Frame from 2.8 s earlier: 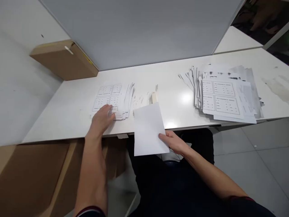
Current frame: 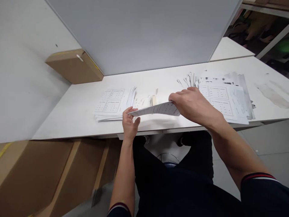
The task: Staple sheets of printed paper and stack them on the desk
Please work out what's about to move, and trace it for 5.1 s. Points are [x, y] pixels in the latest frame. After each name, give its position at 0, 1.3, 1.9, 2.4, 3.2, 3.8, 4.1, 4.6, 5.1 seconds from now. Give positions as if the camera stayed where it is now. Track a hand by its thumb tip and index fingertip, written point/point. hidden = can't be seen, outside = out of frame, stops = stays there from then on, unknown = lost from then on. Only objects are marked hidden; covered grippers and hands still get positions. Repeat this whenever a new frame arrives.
set of printed sheets: [156, 110] [171, 130] [171, 127] [171, 126] [224, 91] [220, 100] stops
left hand: [142, 116]/[133, 107] [152, 119]/[149, 111] [153, 118]/[154, 114] [150, 114]/[153, 105] [149, 115]/[149, 108] [118, 115]/[112, 110] [115, 114]/[115, 112] [116, 113]/[115, 113] [119, 112]/[118, 118]
right hand: [180, 100]/[174, 106] [178, 131]/[175, 131] [178, 128]/[175, 129] [178, 128]/[175, 128] [232, 99]/[229, 100] [214, 113]/[215, 109] [184, 125]/[181, 122] [175, 128]/[173, 127] [168, 130]/[166, 129]

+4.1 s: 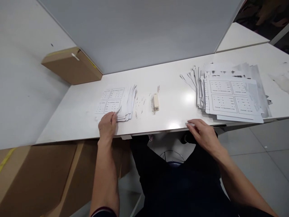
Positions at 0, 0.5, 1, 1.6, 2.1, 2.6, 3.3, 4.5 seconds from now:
set of printed sheets: [111, 101] [113, 103] [113, 104] [148, 130] [156, 133] [155, 132] [157, 134] [161, 120]
left hand: [116, 115]/[116, 114] [117, 114]/[116, 114] [120, 113]/[118, 120] [159, 148]/[159, 145] [128, 117]/[128, 114] [151, 145]/[154, 143] [140, 136]/[143, 137] [150, 123]/[141, 112]
right hand: [189, 126]/[186, 122] [180, 129]/[177, 127] [172, 132]/[169, 130] [158, 133]/[160, 136] [168, 134]/[164, 136] [168, 133]/[164, 138] [170, 138]/[167, 137] [187, 105]/[180, 112]

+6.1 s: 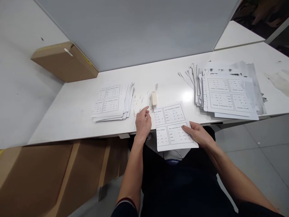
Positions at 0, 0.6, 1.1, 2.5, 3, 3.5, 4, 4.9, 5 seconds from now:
set of printed sheets: [174, 126] [175, 124] hidden [224, 93] stops
set of printed sheets: [108, 100] [108, 100] [107, 99] [152, 134] [156, 119] [157, 112] [152, 97] [167, 126] [171, 130]
left hand: [148, 115]/[148, 107] [147, 114]/[153, 104] [116, 114]/[114, 109] [134, 138]/[138, 140] [140, 130]/[135, 126] [146, 117]/[138, 107] [134, 114]/[128, 104] [150, 124]/[150, 131] [148, 122]/[149, 126]

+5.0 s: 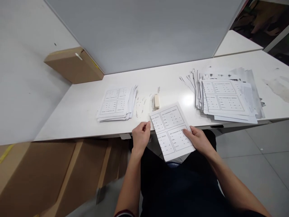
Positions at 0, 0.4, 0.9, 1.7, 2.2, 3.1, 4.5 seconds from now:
set of printed sheets: [173, 131] [176, 128] [175, 126] [229, 96] stops
set of printed and blank sheets: [114, 101] [114, 101] [114, 101] [114, 101] [116, 101] [152, 121] [182, 127]
left hand: [150, 123]/[151, 127] [153, 113]/[155, 104] [151, 114]/[157, 106] [120, 115]/[117, 111] [122, 115]/[119, 110] [153, 143]/[158, 141] [118, 138]/[121, 139]
right hand: [183, 130]/[181, 132] [186, 128]/[182, 128] [185, 126]/[181, 126] [253, 97]/[262, 94] [183, 129]/[180, 124] [165, 133]/[160, 133] [190, 131]/[184, 129]

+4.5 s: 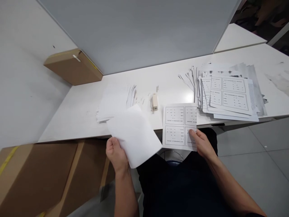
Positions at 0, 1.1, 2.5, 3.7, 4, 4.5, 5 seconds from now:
set of printed and blank sheets: [180, 127] [157, 107] [160, 116] [171, 126] [171, 125] [217, 98] [227, 99]
left hand: [117, 138]/[120, 139] [136, 117]/[133, 108] [153, 121]/[154, 117] [148, 114]/[150, 105] [147, 115]/[153, 106] [136, 116]/[136, 110] [120, 117]/[119, 113]
right hand: [189, 130]/[183, 128] [170, 118]/[165, 115] [184, 111]/[177, 113] [177, 127]/[174, 128] [177, 126]/[174, 127] [224, 105]/[223, 106] [229, 109]/[216, 110]

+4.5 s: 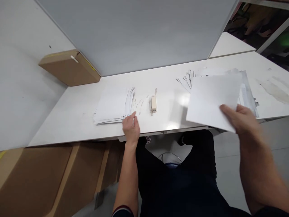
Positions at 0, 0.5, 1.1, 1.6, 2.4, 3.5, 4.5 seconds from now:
set of printed and blank sheets: [214, 101] [224, 102] stops
blank-sided white sheets: [111, 104] [111, 104] [112, 104] [128, 106] [157, 136] [159, 114] [168, 119]
left hand: [136, 118]/[135, 112] [118, 119]/[117, 115] [117, 116]/[116, 115] [129, 122]/[128, 122] [147, 131]/[141, 116] [141, 121]/[141, 120] [148, 120]/[147, 118]
right hand: [220, 107]/[219, 109] [226, 112]/[213, 113] [165, 130]/[162, 130] [163, 125]/[158, 128] [175, 139]/[175, 145] [175, 118]/[173, 115] [169, 116]/[166, 113]

